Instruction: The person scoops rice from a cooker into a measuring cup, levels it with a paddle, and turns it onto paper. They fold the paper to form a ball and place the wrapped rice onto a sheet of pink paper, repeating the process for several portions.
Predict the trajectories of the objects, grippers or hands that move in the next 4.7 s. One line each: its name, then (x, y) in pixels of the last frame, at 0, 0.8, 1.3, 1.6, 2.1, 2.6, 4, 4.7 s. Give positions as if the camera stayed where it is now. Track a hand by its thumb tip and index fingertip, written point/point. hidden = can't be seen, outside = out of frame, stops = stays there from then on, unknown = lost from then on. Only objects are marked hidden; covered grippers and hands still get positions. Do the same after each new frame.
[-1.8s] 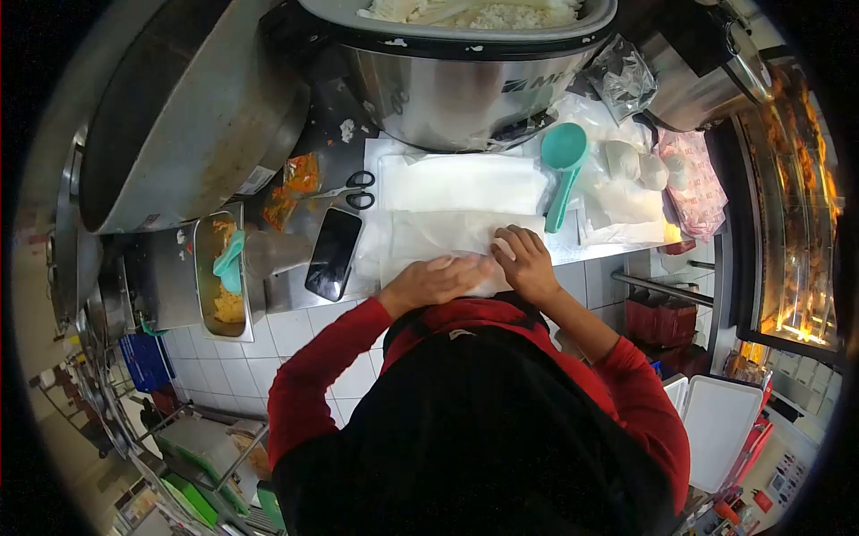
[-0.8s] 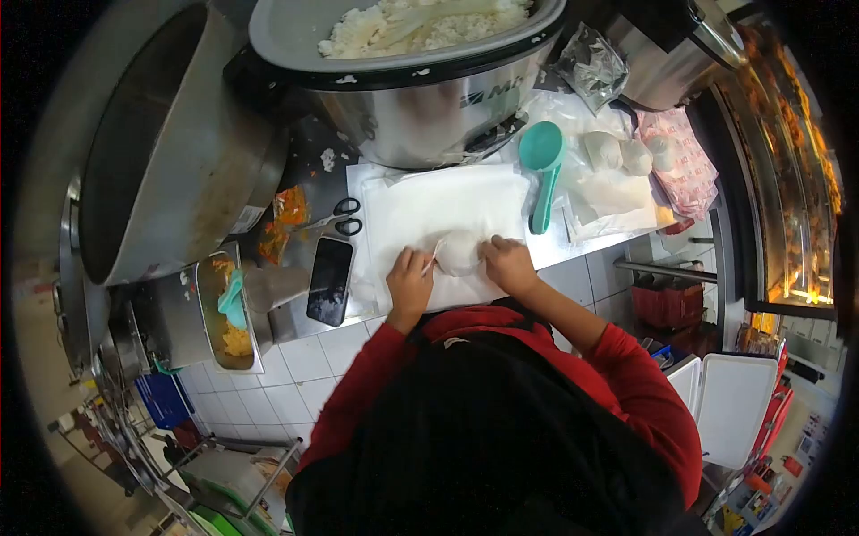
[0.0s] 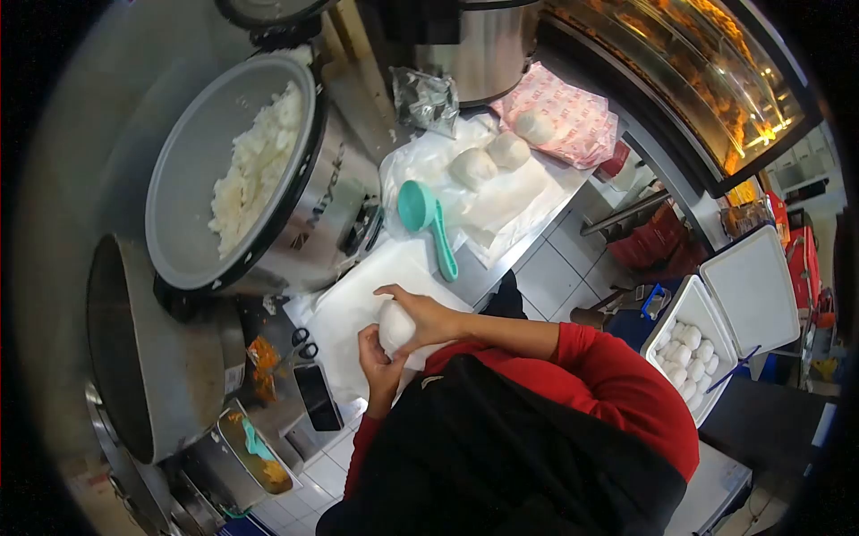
teal measuring scoop: (423, 216) (423, 216) (423, 216) (422, 217) (431, 61) (232, 223) (194, 138) (174, 211)
rice portion in white wrapping paper: (396, 326) (543, 126) (534, 123) stops
left hand: (406, 348)/(382, 328) (511, 206)/(505, 175) (526, 178)/(517, 146) (428, 314)/(402, 308) (323, 353)/(290, 348) (186, 311)/(163, 310) (163, 218)/(160, 207) (153, 217)/(159, 210)
right hand: (400, 350)/(380, 301) (547, 115)/(563, 104) (535, 103)/(537, 94) (438, 236)/(458, 222) (451, 83)/(444, 53) (216, 230)/(225, 210) (175, 146)/(178, 168) (246, 168)/(245, 165)

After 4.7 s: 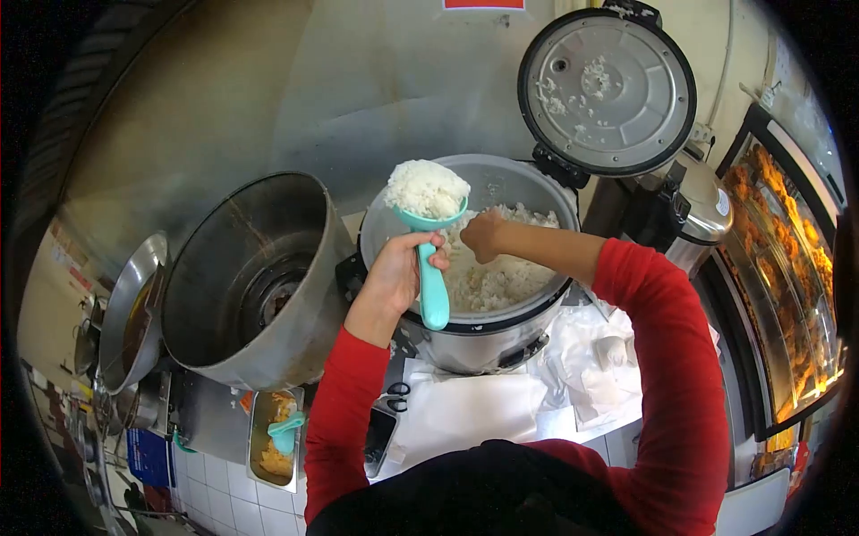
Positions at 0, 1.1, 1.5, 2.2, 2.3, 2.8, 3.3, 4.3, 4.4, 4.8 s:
teal measuring scoop: (431, 239) (439, 240) (454, 235) (451, 203) (452, 199) (534, 222) (499, 411) (559, 370) stops
white rice paddle: hidden (476, 212) (471, 202) (509, 245) stops
left hand: (431, 233)/(436, 232) (451, 230)/(454, 225) (460, 246)/(465, 241) (467, 206)/(473, 204) (462, 199)/(469, 202) (423, 212)/(419, 184) (451, 461)/(447, 438) (442, 463)/(438, 460) (441, 462)/(437, 458) (435, 458)/(432, 451)
right hand: (486, 251)/(480, 245) (493, 257)/(485, 232) (494, 223)/(487, 217) (508, 190)/(503, 193) (482, 220)/(468, 228) (565, 265)/(550, 256) (527, 435)/(521, 420) (529, 429)/(536, 402) (512, 460)/(504, 440) (521, 436)/(520, 436)

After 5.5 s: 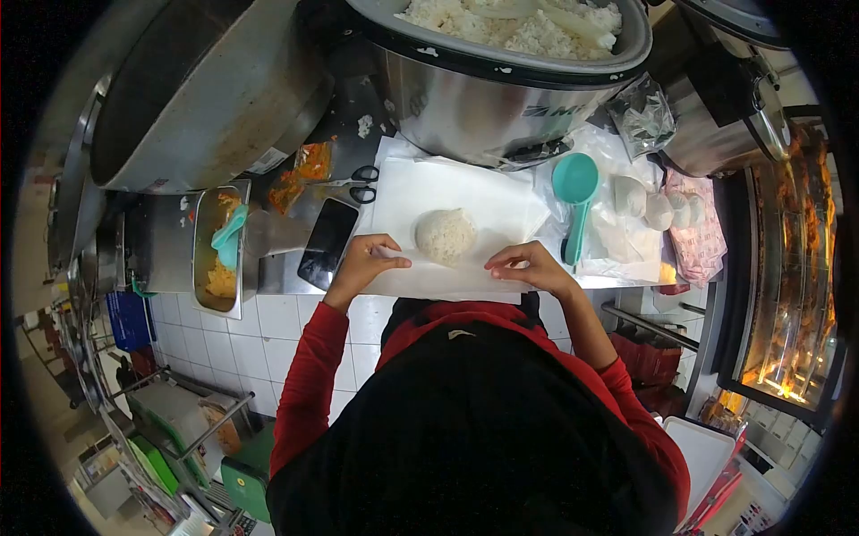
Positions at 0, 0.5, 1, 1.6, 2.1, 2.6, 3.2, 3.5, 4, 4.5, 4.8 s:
rice portion in white wrapping paper: (446, 237) (446, 243) (446, 242) (448, 243) (452, 244) (452, 246) (446, 246) (451, 246) (468, 252) (592, 290) (653, 259)
left hand: (408, 266)/(396, 257) (406, 263)/(391, 257) (450, 291)/(472, 271) (448, 273)/(473, 261) (418, 237)/(423, 234) (417, 269)/(417, 257) (422, 258)/(418, 241) (427, 260)/(385, 220) (445, 270)/(449, 245) (566, 302)/(567, 309) (625, 257)/(630, 231)
right hand: (496, 277)/(491, 268) (511, 270)/(509, 272) (474, 202)/(466, 182) (475, 246)/(467, 234) (490, 264)/(470, 241) (492, 268)/(489, 250) (474, 257)/(475, 254) (478, 274)/(478, 247) (466, 285)/(479, 231) (598, 317)/(561, 284) (644, 269)/(630, 242)

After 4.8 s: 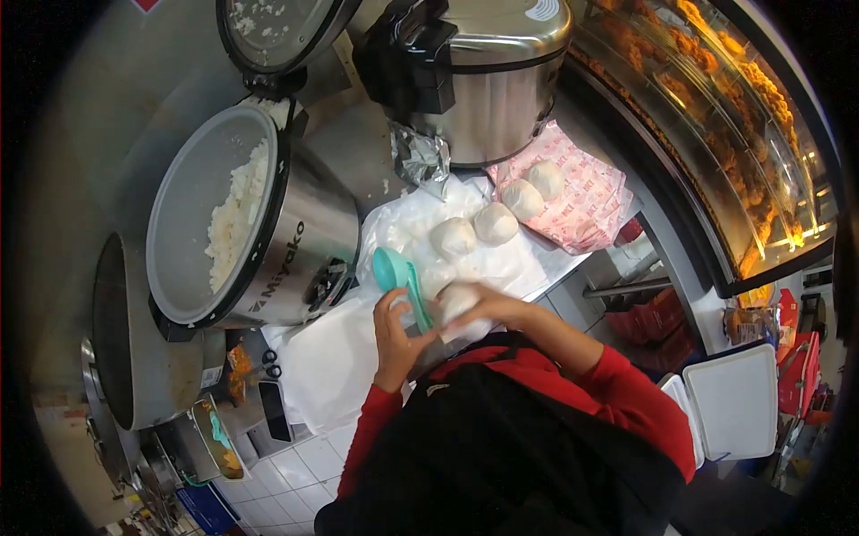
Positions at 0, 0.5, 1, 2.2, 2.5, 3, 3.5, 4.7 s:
teal measuring scoop: (397, 277) (397, 277) (394, 277) (233, 244) (222, 275) (223, 276) (153, 199) (163, 237)
white rice paddle: (276, 173) (276, 173) (276, 173) (276, 173) (276, 173) (276, 173) hidden (144, 224)
rice portion in white wrapping paper: (460, 307) (566, 160) stops
left hand: (433, 324)/(412, 306) (465, 279)/(449, 252) (350, 357)/(327, 343) (193, 336)/(172, 332) (186, 334)/(168, 331) (186, 334)/(171, 334) (136, 253)/(143, 232) (158, 235)/(157, 231)
right hand: (451, 326)/(439, 302) (550, 153)/(579, 144) (409, 303)/(419, 277) (224, 232)/(233, 224) (215, 268)/(226, 259) (212, 271)/(237, 257) (151, 208)/(148, 230) (135, 263)/(150, 221)

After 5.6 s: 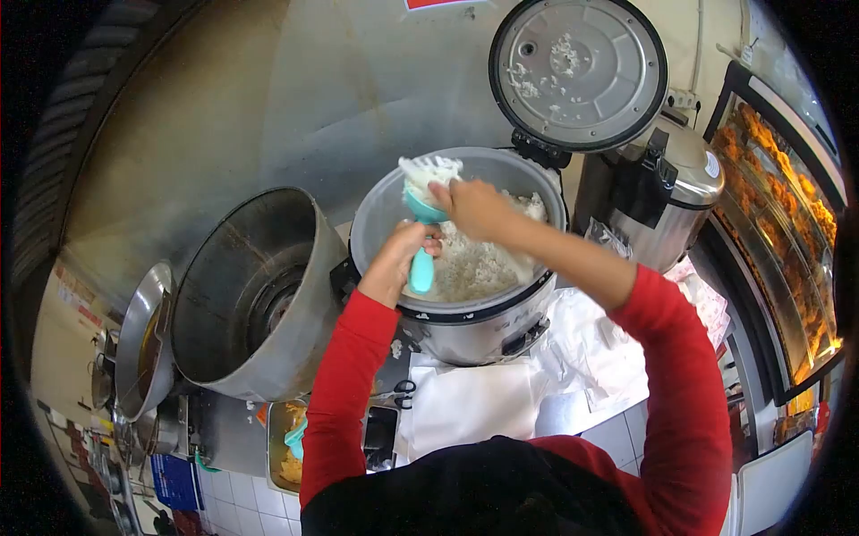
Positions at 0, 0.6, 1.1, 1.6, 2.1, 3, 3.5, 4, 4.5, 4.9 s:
teal measuring scoop: (424, 221) (378, 198) (472, 365) (477, 398) (566, 374) (560, 342) stops
white rice paddle: (434, 174) (463, 264) stops
left hand: (436, 229)/(437, 225) (392, 197)/(397, 203) (484, 393)/(480, 372) (473, 461)/(464, 446) (463, 464)/(463, 458) (451, 463)/(456, 458) (451, 449)/(450, 443) (437, 453)/(434, 449) (479, 462)/(493, 445) (480, 446)/(497, 431)
right hand: (432, 187)/(452, 192) (452, 187)/(476, 175) (497, 384)/(481, 400) (507, 411)/(506, 396) (575, 388)/(570, 391) (534, 441)/(533, 435) (531, 434)/(530, 432) (534, 424)/(535, 428) (500, 393)/(492, 381) (496, 406)/(491, 402)

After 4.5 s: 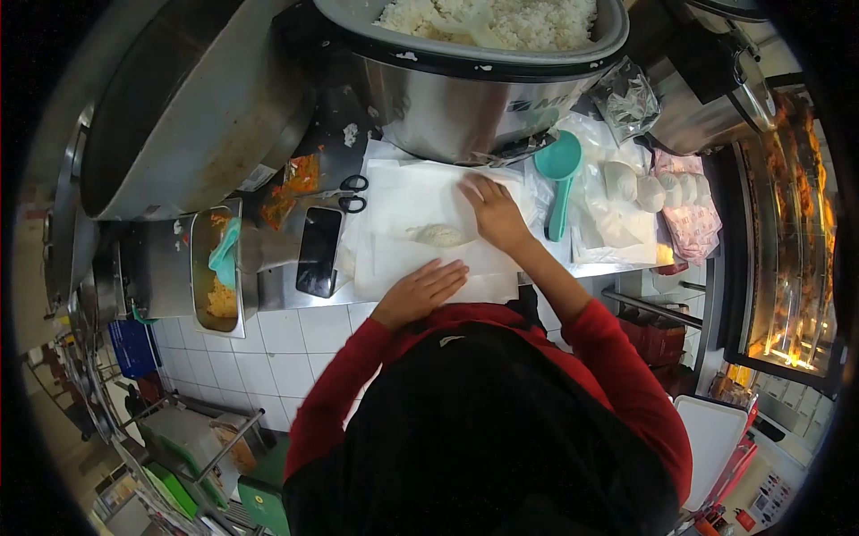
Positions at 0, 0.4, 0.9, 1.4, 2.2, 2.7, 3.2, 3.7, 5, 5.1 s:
teal measuring scoop: (558, 167) (558, 167) (558, 167) (558, 167) (558, 167) (558, 167) (558, 167) (558, 167) outside outside
rice portion in white wrapping paper: (438, 240) (438, 237) (450, 242) (444, 239) (451, 239) (605, 236) (693, 250) (713, 183) (723, 21) (723, 21)
left hand: (440, 294)/(461, 274) (444, 271)/(468, 256) (424, 261)/(432, 232) (409, 222)/(403, 205) (423, 251)/(435, 215) (552, 253)/(558, 255) (646, 237)/(647, 239) (536, 228)/(535, 228) (370, 71)/(374, 42) (407, 24)/outside
right hand: (477, 207)/(470, 190) (471, 223)/(466, 216) (484, 266)/(478, 250) (475, 236)/(488, 215) (476, 271)/(477, 234) (582, 263)/(575, 214) (686, 239)/(676, 226) (700, 177)/(715, 184) outside outside

